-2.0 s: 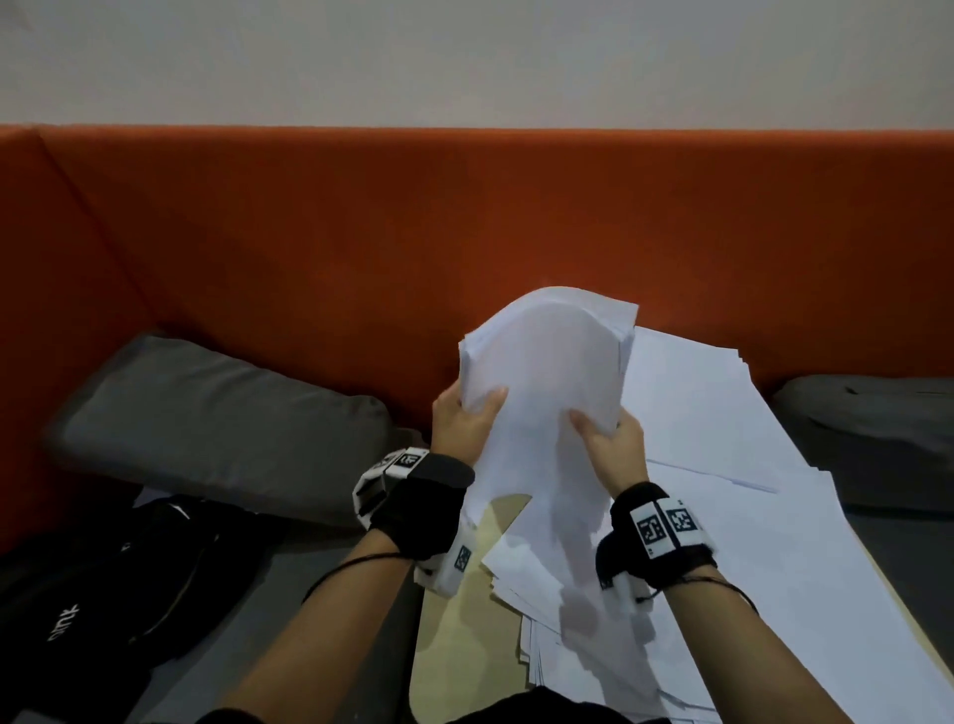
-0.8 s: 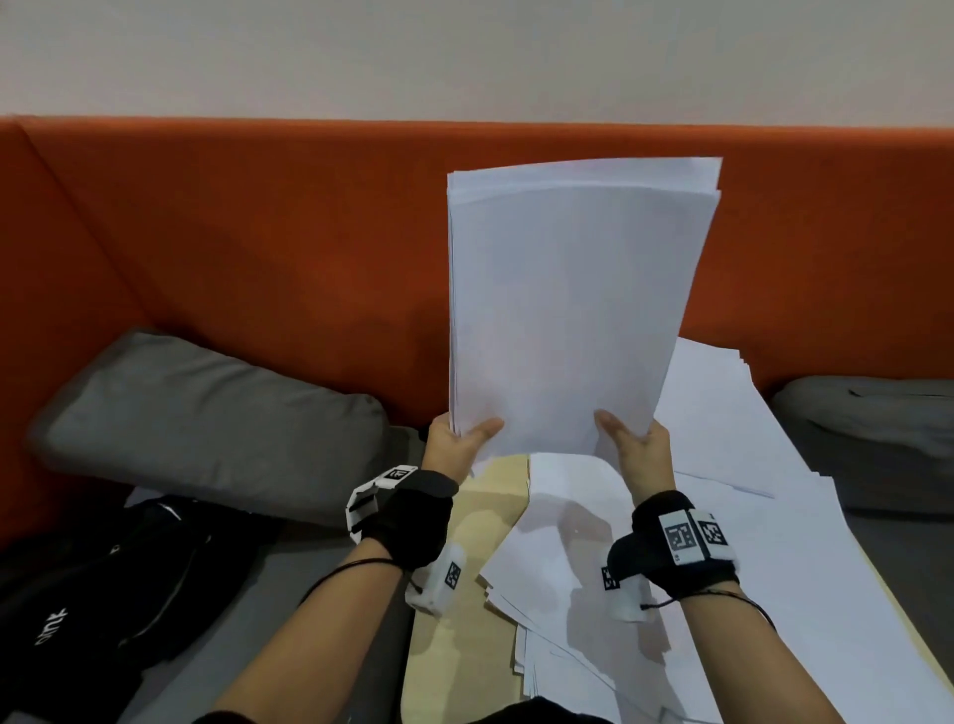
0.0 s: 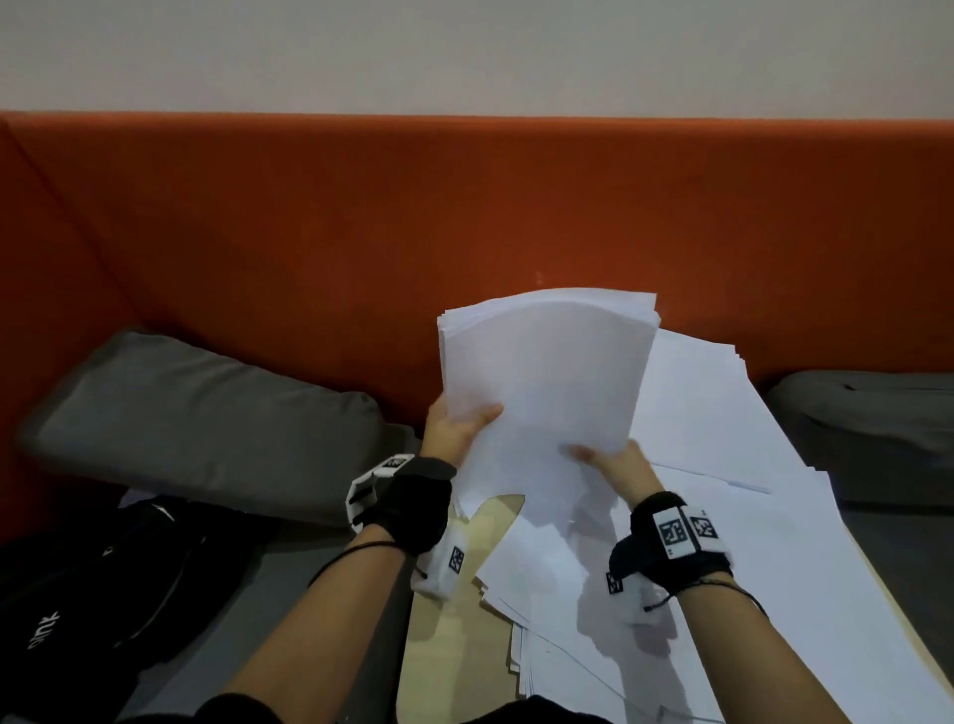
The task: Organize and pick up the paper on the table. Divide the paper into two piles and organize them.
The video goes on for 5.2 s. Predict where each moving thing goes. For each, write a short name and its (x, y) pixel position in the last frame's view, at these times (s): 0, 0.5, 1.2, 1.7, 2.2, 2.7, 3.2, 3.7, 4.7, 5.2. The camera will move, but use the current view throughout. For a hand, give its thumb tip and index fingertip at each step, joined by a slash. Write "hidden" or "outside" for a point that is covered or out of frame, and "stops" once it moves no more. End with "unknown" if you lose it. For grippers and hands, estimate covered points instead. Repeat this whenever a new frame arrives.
stack of white paper: (546, 396) (520, 359) (515, 394) (519, 402) stops
bundle of loose white sheets: (555, 579) (555, 579) (555, 579) (555, 579) (603, 580) (618, 586) (624, 575) (638, 560) (673, 470) (668, 423)
left hand: (502, 408)/(486, 387) (472, 409)/(455, 394) (472, 427)/(458, 405) (523, 444)/(526, 426) (575, 554)/(557, 497) (577, 547)/(529, 498) (605, 562)/(541, 490) (576, 513)/(539, 487) (600, 450)/(602, 429) (630, 461)/(619, 437)
right hand: (566, 444)/(575, 434) (574, 414)/(578, 416) (555, 433)/(579, 424) (564, 456)/(576, 445) (633, 575)/(646, 529) (660, 579)/(687, 518) (676, 551)/(707, 525) (712, 529)/(703, 498) (745, 471)/(748, 449) (725, 463)/(721, 456)

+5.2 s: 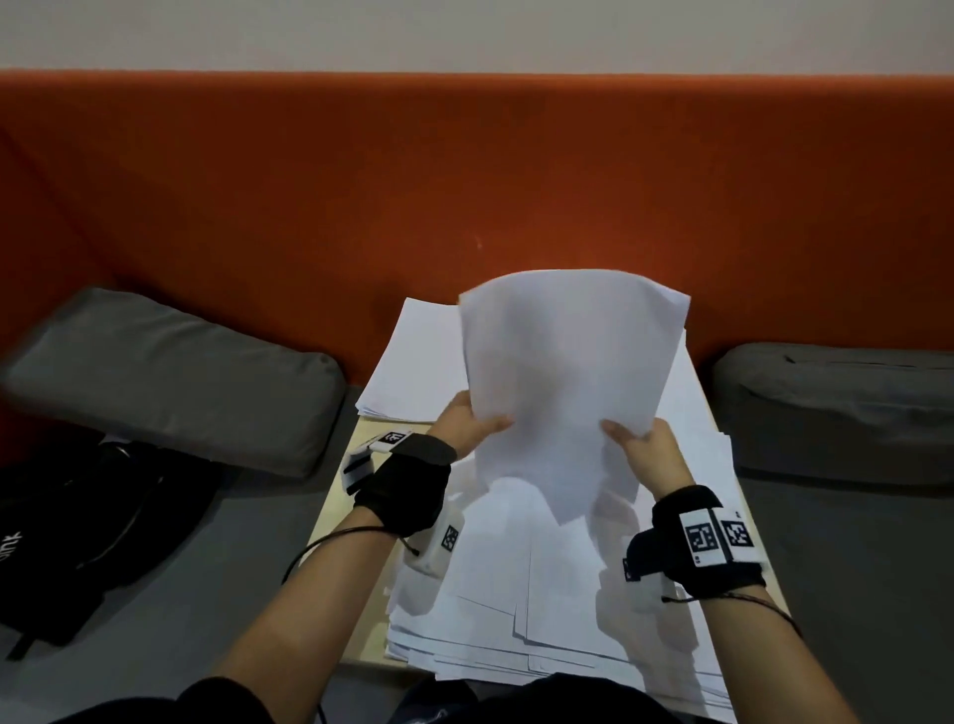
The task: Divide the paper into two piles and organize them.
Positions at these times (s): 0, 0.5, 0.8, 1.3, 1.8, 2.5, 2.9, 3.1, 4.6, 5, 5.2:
bundle of loose white sheets: (563, 381) (540, 485) (540, 484) (539, 488) (530, 471) (533, 330) (540, 309) (529, 318) (542, 377) (522, 485) (522, 493)
left hand: (509, 412)/(508, 391) (449, 474)/(431, 453) (445, 481)/(424, 460) (454, 465)/(451, 477) (475, 429)/(479, 398) (441, 324)/(444, 301) (437, 290)/(439, 273) (426, 306)/(425, 290) (484, 415)/(475, 403) (451, 472)/(429, 446) (444, 475)/(428, 454)
right hand: (605, 418)/(610, 413) (607, 493)/(604, 486) (604, 494)/(601, 489) (599, 503)/(600, 502) (570, 482)/(577, 478) (571, 378)/(574, 363) (584, 365)/(581, 352) (584, 361)/(602, 336) (580, 405)/(584, 401) (576, 479)/(586, 474) (575, 490)/(583, 484)

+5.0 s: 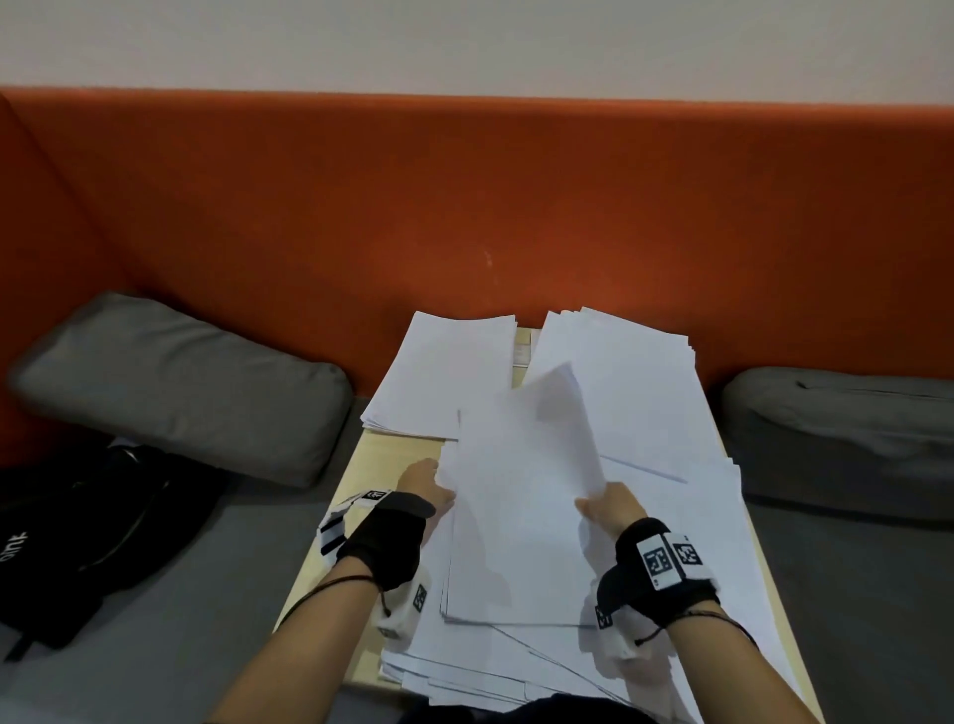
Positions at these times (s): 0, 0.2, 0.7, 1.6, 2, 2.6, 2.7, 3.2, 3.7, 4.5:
bundle of loose white sheets: (525, 505) (524, 513) (524, 512) (537, 516) (547, 519) (541, 517) (541, 517) (553, 505) (545, 489) (531, 430)
left hand: (453, 489)/(432, 462) (445, 492)/(431, 470) (435, 494)/(425, 474) (438, 484)/(430, 478) (442, 500)/(435, 487) (446, 495)/(438, 487) (448, 493)/(437, 480) (470, 482)/(463, 466) (441, 442)/(444, 426) (479, 404)/(471, 368)
right hand: (579, 501)/(590, 496) (578, 512)/(587, 506) (579, 514)/(586, 512) (594, 516)/(604, 510) (608, 519)/(618, 516) (599, 520)/(607, 518) (598, 520)/(608, 518) (609, 520)/(614, 521) (615, 509)/(620, 507) (565, 452)/(569, 442)

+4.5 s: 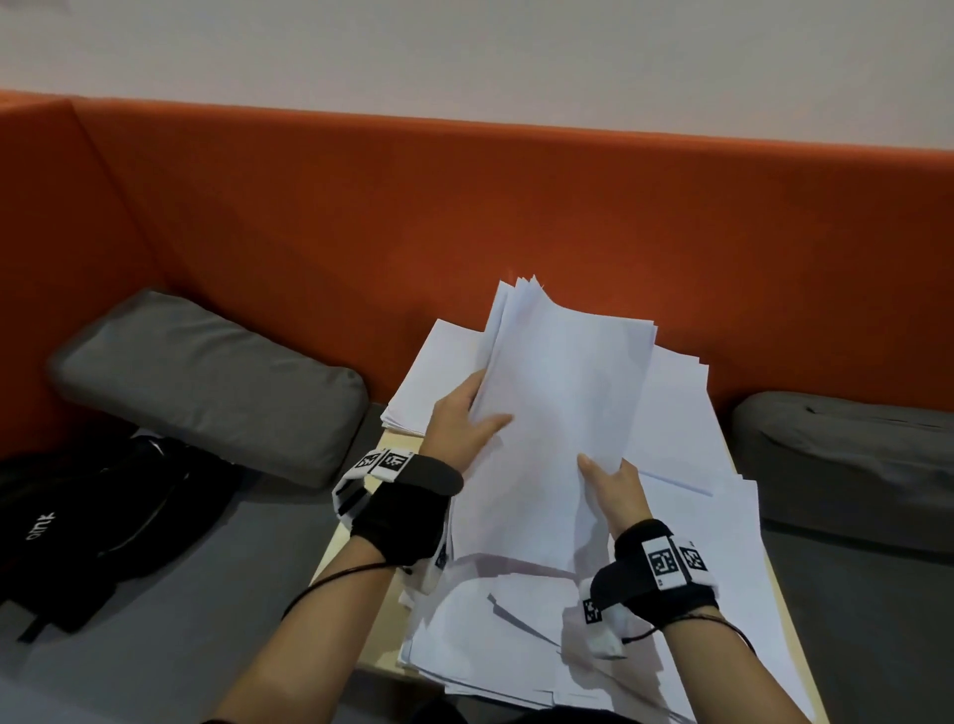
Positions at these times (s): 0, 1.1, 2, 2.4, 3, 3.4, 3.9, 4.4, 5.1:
bundle of loose white sheets: (552, 433) (557, 415) (550, 527) (553, 539) (556, 545) (555, 541) (554, 542) (553, 540) (548, 489)
left hand: (506, 404)/(498, 370) (502, 387)/(487, 365) (458, 497)/(453, 470) (457, 481)/(457, 489) (475, 478)/(464, 457) (471, 478)/(463, 455) (477, 474)/(465, 451) (483, 475)/(475, 469) (509, 411)/(517, 395)
right hand: (582, 457)/(585, 449) (603, 419)/(605, 415) (613, 511)/(614, 515) (597, 531)/(616, 530) (605, 540)/(620, 537) (603, 535)/(619, 532) (603, 533)/(618, 533) (603, 533)/(617, 533) (595, 485)/(604, 486)

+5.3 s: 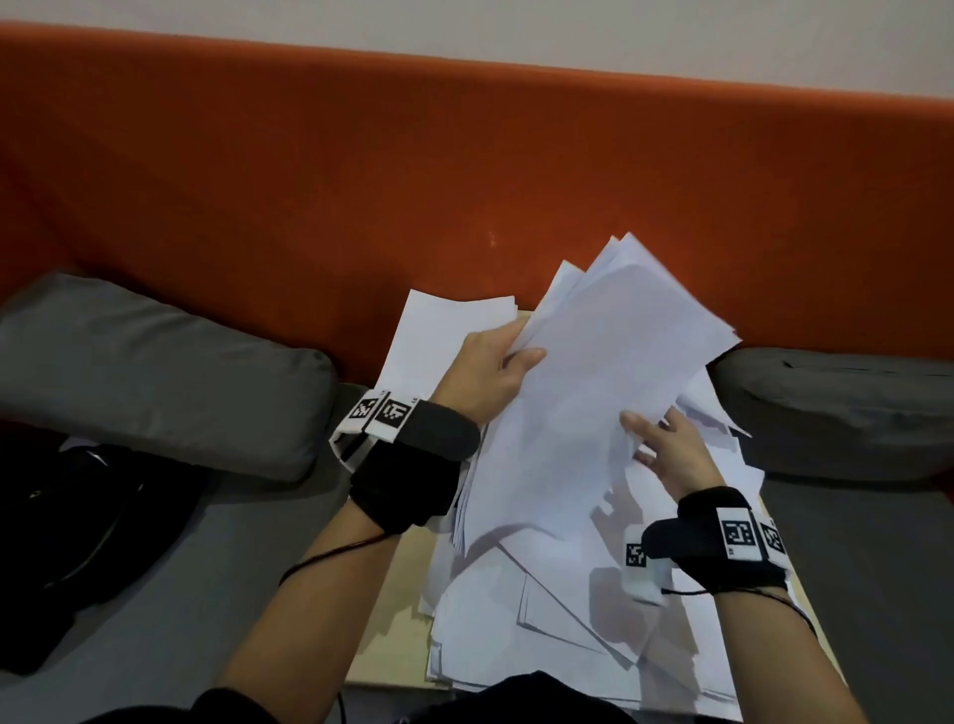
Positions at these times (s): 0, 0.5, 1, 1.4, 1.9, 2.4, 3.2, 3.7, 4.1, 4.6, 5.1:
bundle of loose white sheets: (584, 388) (578, 330) (542, 385) (650, 297) (614, 482) (597, 483) (587, 489) (598, 429) (614, 358) (610, 396) (584, 408)
left hand: (539, 345)/(547, 320) (492, 311)/(478, 280) (469, 375)/(463, 352) (524, 372)/(519, 349) (530, 489)/(513, 464) (528, 514)/(508, 484) (515, 524)/(493, 499) (529, 455)/(532, 446) (532, 400)/(527, 382) (549, 352)/(554, 342) (534, 375)/(529, 362)
right hand: (619, 417)/(629, 411) (618, 345)/(628, 330) (576, 425)/(578, 412) (669, 369)/(666, 361) (678, 527)/(697, 525) (669, 520)/(675, 517) (653, 511)/(671, 497) (657, 458)/(662, 436) (665, 414)/(673, 394) (653, 383)/(658, 382) (619, 400)/(633, 387)

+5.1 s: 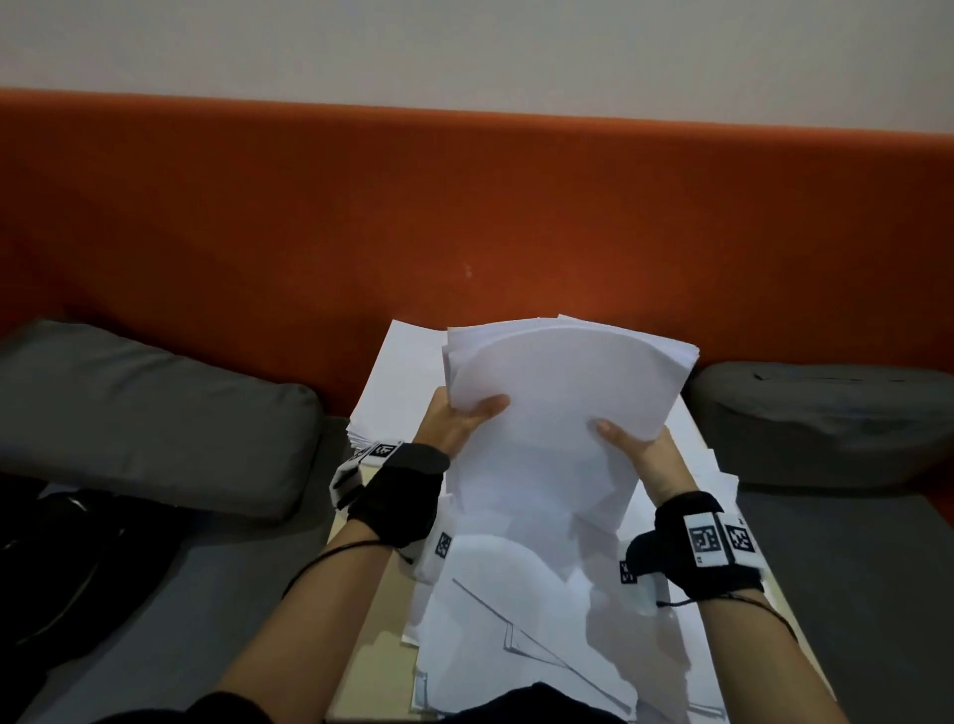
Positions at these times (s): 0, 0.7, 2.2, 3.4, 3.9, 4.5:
bundle of loose white sheets: (555, 425) (622, 495) (590, 410) (606, 524) (600, 521) (597, 523)
left hand: (505, 396)/(499, 384) (492, 461)/(494, 456) (531, 397)/(496, 361) (539, 527)/(524, 513) (546, 516)/(532, 491) (549, 512)/(538, 484)
right hand: (586, 416)/(600, 404) (679, 472)/(690, 480) (637, 411)/(646, 390) (665, 546)/(677, 548) (671, 539)/(680, 538) (674, 536)/(676, 540)

